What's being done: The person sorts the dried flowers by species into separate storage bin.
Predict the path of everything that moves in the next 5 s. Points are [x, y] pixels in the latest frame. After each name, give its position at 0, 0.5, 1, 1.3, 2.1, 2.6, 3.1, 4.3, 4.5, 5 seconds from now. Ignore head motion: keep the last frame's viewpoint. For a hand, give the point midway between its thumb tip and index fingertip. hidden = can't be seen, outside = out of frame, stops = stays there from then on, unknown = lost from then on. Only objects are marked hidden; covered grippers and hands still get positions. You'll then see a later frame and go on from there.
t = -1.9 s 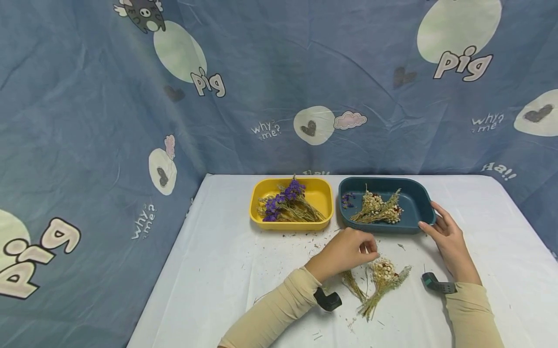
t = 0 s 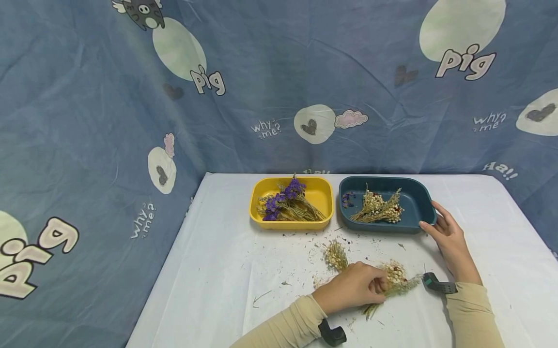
dried bouquet with cream and red flowers and green sprigs: [392, 283] [392, 280] [389, 270] [389, 264] [381, 220] [385, 210] [378, 200] stops
left hand: [376, 294] [373, 288] [369, 277] [369, 271] [361, 237] [364, 225] [357, 208] stops

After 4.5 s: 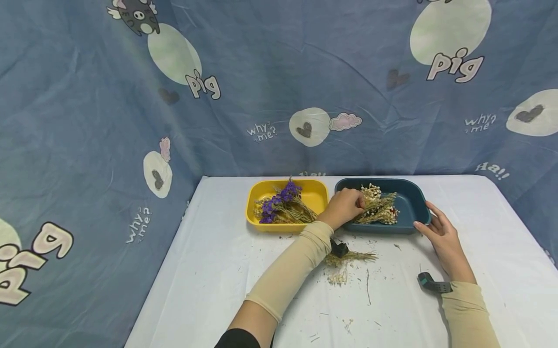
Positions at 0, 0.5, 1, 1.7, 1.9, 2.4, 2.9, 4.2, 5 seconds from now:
dried bunch of small cream flowers: [346, 256] [346, 256] [346, 256] [354, 255] [354, 257] [347, 261] [338, 253] [362, 263] [371, 232]
left hand: [355, 209] [355, 210] [359, 220] [348, 255] [347, 256] [346, 265] [351, 279] [334, 275] [340, 246]

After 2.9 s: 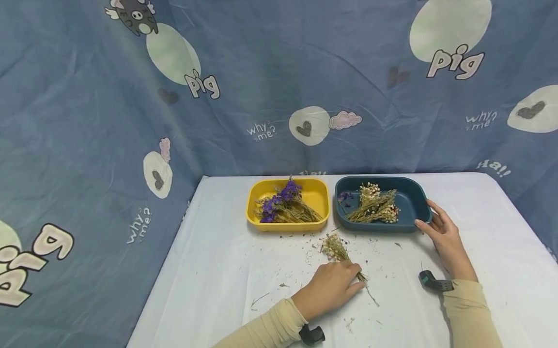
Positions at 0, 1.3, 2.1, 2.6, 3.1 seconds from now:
dried bunch of small cream flowers: [338, 252] [363, 262] [371, 231] [381, 208] [395, 195]
left hand: [352, 278] [334, 274] [340, 245] [351, 219] [364, 205]

